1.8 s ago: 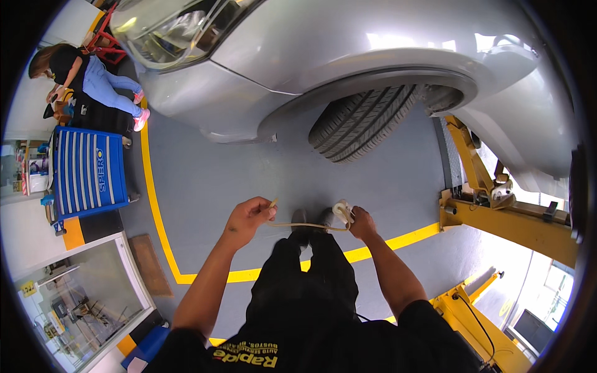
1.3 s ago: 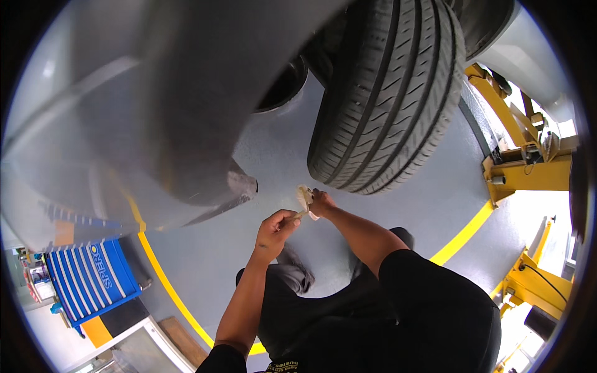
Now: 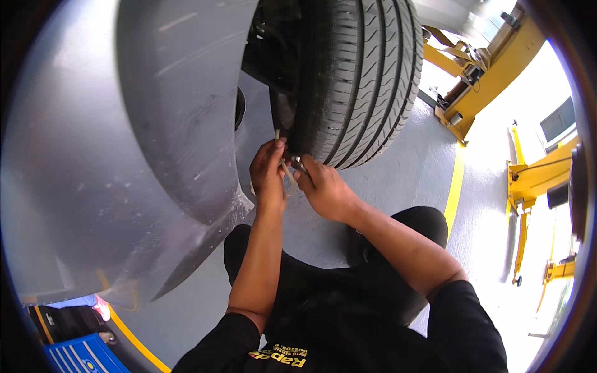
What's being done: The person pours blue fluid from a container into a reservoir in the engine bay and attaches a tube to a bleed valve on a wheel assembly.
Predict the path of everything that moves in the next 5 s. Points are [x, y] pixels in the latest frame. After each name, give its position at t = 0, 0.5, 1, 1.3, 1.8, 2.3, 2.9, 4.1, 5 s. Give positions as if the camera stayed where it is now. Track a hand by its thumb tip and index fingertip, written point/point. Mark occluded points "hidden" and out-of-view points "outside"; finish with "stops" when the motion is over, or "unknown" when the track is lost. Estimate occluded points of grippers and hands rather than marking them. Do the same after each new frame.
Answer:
small white plastic bleeder bottle: [282, 187] [271, 179] stops
translucent yellowish bleeder tube: [285, 169] hidden hidden hidden hidden hidden hidden hidden [273, 167]
small silver wrench: [298, 164] hidden hidden hidden hidden hidden hidden hidden [264, 189]
left hand: [281, 143]/[284, 142] [269, 121]/[268, 117] [276, 65]/[269, 63] [283, 60]/[280, 63] [260, 71]/[258, 76] [279, 73]/[276, 76] [273, 65]/[269, 67] [282, 119]/[276, 120] [306, 217]/[302, 216]
right hand: [296, 178]/[297, 173] [270, 188]/[268, 178] [257, 195]/[252, 175] [261, 186]/[255, 180] [241, 182]/[230, 186] [239, 175]/[237, 155] [237, 172]/[230, 164] [264, 173]/[259, 170] [258, 193]/[262, 194]

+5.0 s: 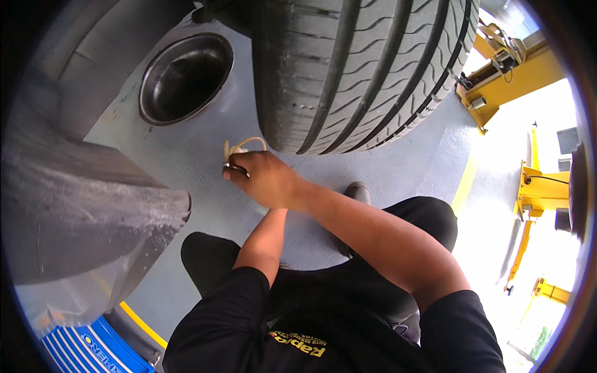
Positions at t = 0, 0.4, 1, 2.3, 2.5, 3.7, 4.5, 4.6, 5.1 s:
translucent yellowish bleeder tube: [247, 141] [251, 137] [232, 139] hidden hidden hidden hidden hidden hidden
small silver wrench: [235, 169] [241, 156] [225, 154] [231, 85] [239, 74] [273, 36] [283, 31] [279, 31] [278, 34]
left hand: [298, 189]/[295, 187] [298, 205]/[295, 202] [217, 167]/[219, 164] [223, 72]/[233, 70] [249, 28]/[248, 28] [268, 12]/[271, 16] [259, 9]/[256, 12] [247, 10]/[246, 10] [252, 8]/[251, 4]
right hand: [226, 175]/[233, 173] [237, 167]/[241, 167] [231, 158]/[228, 165] [243, 168]/[230, 126] [263, 172]/[248, 130] [277, 192]/[256, 172] [278, 194]/[262, 175] [278, 196]/[260, 177] [286, 193]/[266, 175]

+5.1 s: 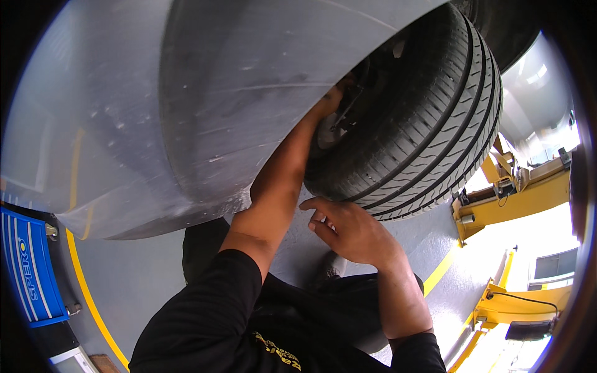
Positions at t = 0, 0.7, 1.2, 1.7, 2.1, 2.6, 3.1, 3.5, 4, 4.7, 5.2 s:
translucent yellowish bleeder tube: hidden hidden hidden [279, 161] [289, 153] [288, 155] [288, 152] [288, 149] [291, 147] [295, 144] [283, 157]
small silver wrench: [349, 108] [344, 111] [351, 107] [360, 103] stops
left hand: [345, 78]/[344, 74] [349, 79]/[349, 75] [352, 91]/[357, 84] [348, 119]/[345, 114] [350, 109]/[350, 110] [352, 102]/[350, 109] [352, 109]/[356, 113] [357, 93]/[358, 89] [352, 92]/[347, 84] [354, 92]/[352, 84] [358, 93]/[357, 89]
right hand: [317, 225]/[307, 207] [322, 220]/[313, 202] [311, 217]/[304, 202] [334, 208]/[317, 191] [462, 119]/[464, 104] [449, 115]/[454, 94] [455, 127]/[456, 111] [424, 106]/[424, 87] [425, 109]/[425, 94] [428, 111]/[426, 97] [428, 111]/[426, 100]

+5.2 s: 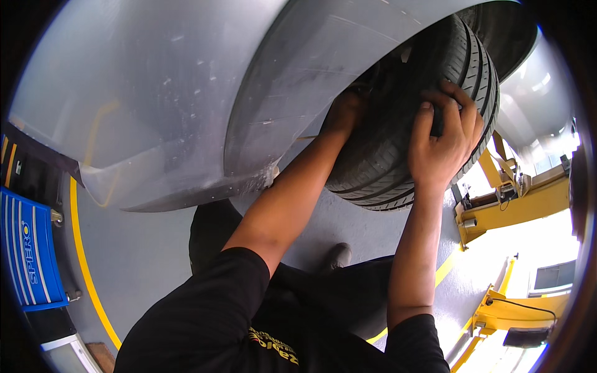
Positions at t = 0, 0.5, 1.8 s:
left hand: [366, 93]/[366, 90] [379, 76]/[366, 67] [311, 174]/[309, 174]
right hand: [429, 108]/[426, 98] [446, 114]/[444, 104] [446, 121]/[444, 113]

